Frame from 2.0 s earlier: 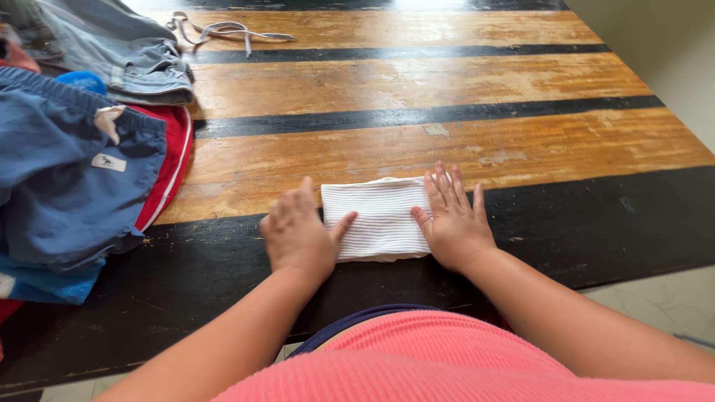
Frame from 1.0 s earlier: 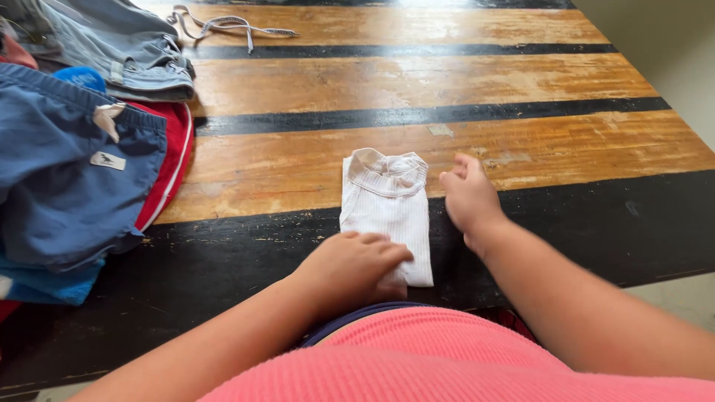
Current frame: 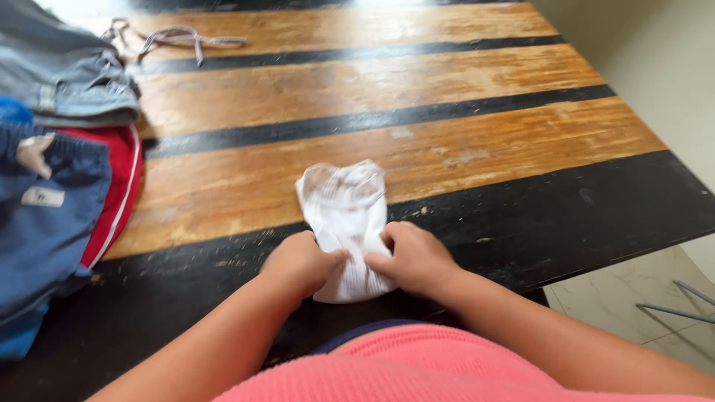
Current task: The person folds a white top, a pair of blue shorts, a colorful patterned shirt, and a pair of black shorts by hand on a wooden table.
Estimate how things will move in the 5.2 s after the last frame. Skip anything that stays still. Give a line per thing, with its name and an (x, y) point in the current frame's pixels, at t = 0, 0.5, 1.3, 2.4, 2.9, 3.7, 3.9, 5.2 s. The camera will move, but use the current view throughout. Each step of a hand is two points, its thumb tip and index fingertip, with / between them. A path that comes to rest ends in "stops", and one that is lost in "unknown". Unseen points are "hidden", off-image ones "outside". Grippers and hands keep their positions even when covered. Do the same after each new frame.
white ribbed top: (346, 229) (433, 141) (590, 115) (570, 153) stops
blue shorts with white drawstring: (47, 212) (47, 212) (47, 212) (47, 212) (47, 212) (237, 221) (323, 117) (374, 174)
blue bunny-print fleece garment: (18, 335) (18, 335) (18, 335) (18, 335) (18, 335) outside (6, 239) (120, 248)
left hand: (346, 251)/(322, 247) (407, 150)/(361, 125) (580, 123)/(580, 99) (437, 172)/(455, 121) (197, 209)/(180, 153) (315, 137)/(287, 114) (350, 40)/(333, 42) (352, 220)/(342, 172)
right hand: (368, 260)/(384, 247) (471, 152)/(459, 122) (626, 141)/(631, 114) (458, 177)/(466, 142) (242, 208)/(250, 209) (304, 178)/(299, 167) (377, 120)/(368, 128) (417, 209)/(422, 178)

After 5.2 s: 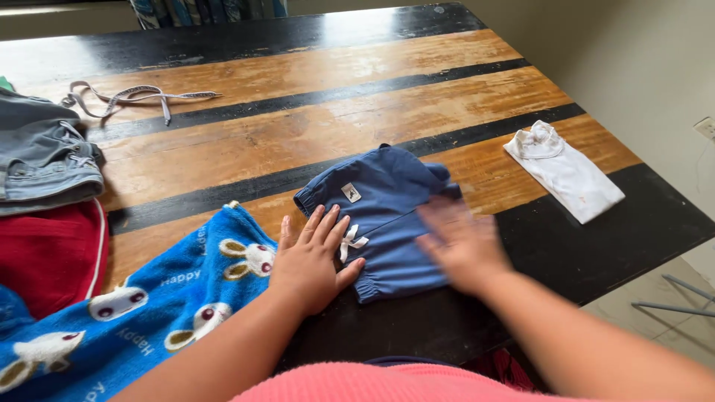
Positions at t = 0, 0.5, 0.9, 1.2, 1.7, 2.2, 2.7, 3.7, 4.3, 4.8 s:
blue shorts with white drawstring: (382, 221) (364, 273) (377, 279) (360, 279) (357, 272) (366, 267) (368, 288) (358, 312) (340, 299) (355, 298)
left hand: (361, 263)/(345, 214) (371, 260)/(361, 243) (326, 242)/(308, 234) (293, 258)/(279, 223) (359, 267)/(325, 221) (380, 294)/(371, 238) (358, 300)/(335, 246) (341, 308)/(285, 253) (318, 298)/(249, 259) (331, 341)/(329, 291)
right hand: (423, 243)/(425, 210) (370, 280)/(374, 233) (380, 281)/(401, 222) (388, 271)/(407, 224) (371, 275)/(381, 215) (372, 268)/(371, 224) (389, 280)/(408, 229) (352, 272)/(351, 225) (348, 310)/(346, 258) (384, 276)/(377, 231)

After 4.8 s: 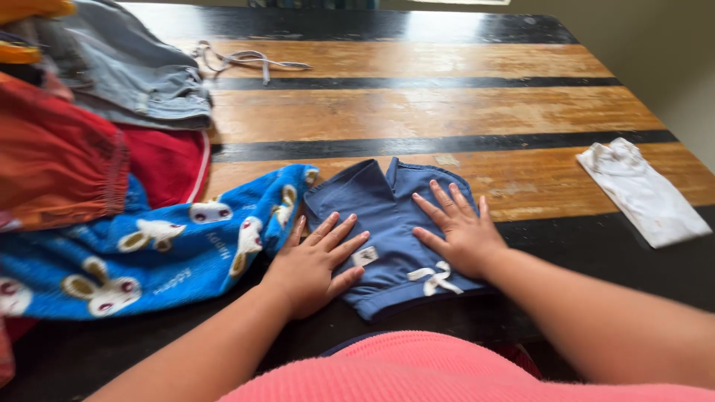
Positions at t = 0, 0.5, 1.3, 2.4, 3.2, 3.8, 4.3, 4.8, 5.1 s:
blue shorts with white drawstring: (389, 237) (389, 233) (408, 207) (399, 226) (389, 220) (391, 203) (391, 211) (387, 214) (386, 216)
left hand: (361, 273)/(365, 234) (338, 251)/(344, 235) (373, 277)/(372, 248) (366, 186)/(356, 174) (381, 191)/(367, 180) (336, 180)/(348, 185) (403, 203)/(403, 176) (403, 196)/(394, 186) (390, 186)/(391, 182)
right hand: (417, 236)/(418, 196) (392, 200)/(390, 160) (453, 294)/(456, 261) (466, 213)/(476, 193) (446, 201)/(450, 194) (394, 286)/(395, 260) (402, 258)/(406, 218) stops

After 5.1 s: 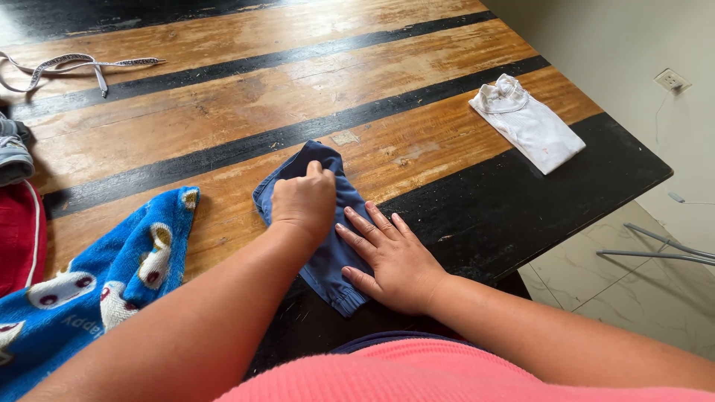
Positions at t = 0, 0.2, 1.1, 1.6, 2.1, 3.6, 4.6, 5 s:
blue shorts with white drawstring: (324, 228) (323, 224) (307, 231) (322, 230) (338, 229) (337, 244) (337, 243) (346, 225)
left hand: (322, 191)/(321, 186) (262, 180)/(252, 168) (259, 154)/(251, 117) (277, 180)/(258, 148) (315, 270)/(313, 224) (293, 271)/(269, 261) (301, 277)/(269, 261) (314, 233)/(299, 221)
right hand: (345, 274)/(340, 225) (347, 274)/(342, 226) (343, 279)/(329, 232) (350, 283)/(338, 234) (369, 276)/(356, 240) (354, 250)/(370, 238) (332, 337)/(329, 260) (334, 299)/(327, 248)

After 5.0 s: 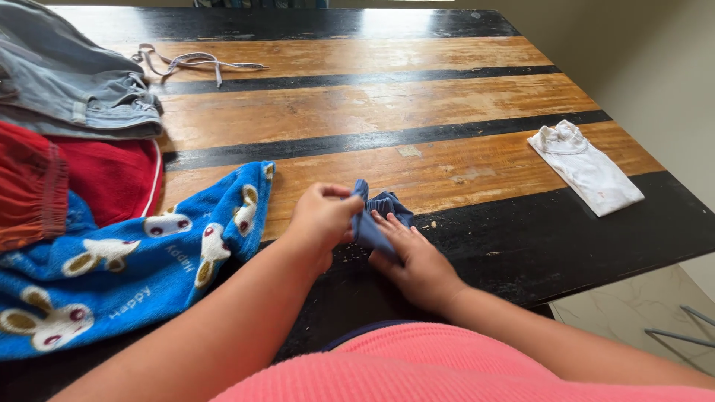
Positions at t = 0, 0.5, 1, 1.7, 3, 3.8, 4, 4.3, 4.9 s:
blue shorts with white drawstring: (378, 221) (478, 184) (652, 214) (694, 123) (631, 142) stops
colorful yellow and orange patterned garment: (30, 185) (30, 185) (30, 185) (30, 185) (30, 185) (30, 185) (30, 185) (30, 185) outside
left hand: (361, 201)/(348, 192) (457, 165)/(455, 173) (634, 185)/(624, 184) (673, 98)/(642, 107) (644, 156)/(665, 125) (381, 205)/(380, 162) (291, 244)/(282, 196) (199, 316)/(169, 265) (31, 268)/(2, 248)
right hand: (370, 258)/(369, 217) (522, 170)/(486, 173) (707, 210)/(677, 202) (710, 128)/(694, 118) (654, 152)/(667, 135) (395, 218)/(387, 182) (319, 251)/(302, 210) (237, 318)/(198, 273) (248, 309)/(220, 266)

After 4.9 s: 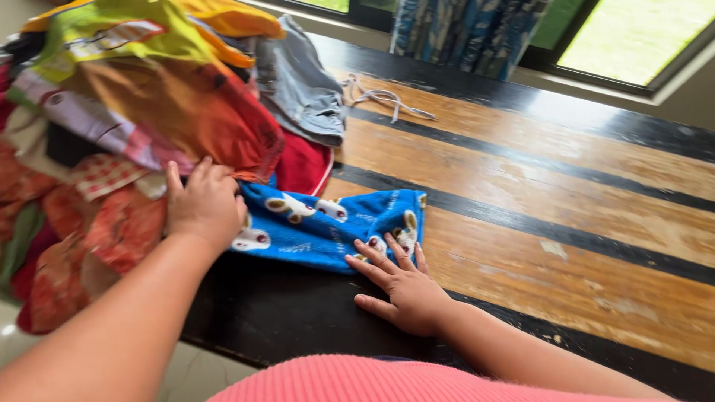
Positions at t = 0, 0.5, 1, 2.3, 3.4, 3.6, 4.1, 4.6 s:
colorful yellow and orange patterned garment: (156, 95) (299, 174) (549, 230) (634, 338) (632, 308) (627, 302) (650, 299) (617, 321)
left hand: (242, 199)/(234, 178) (448, 220)/(458, 218) (459, 158)/(454, 151) (566, 299)/(540, 278) (534, 284)/(553, 255) (584, 271)/(591, 230) (610, 282)/(604, 247) (545, 220)/(525, 189)
right hand: (358, 302)/(350, 258) (436, 249)/(455, 196) (685, 225)/(659, 223) (652, 379)/(700, 352) outside (711, 337)/(697, 319) (701, 324)/(712, 307) (700, 323)/outside

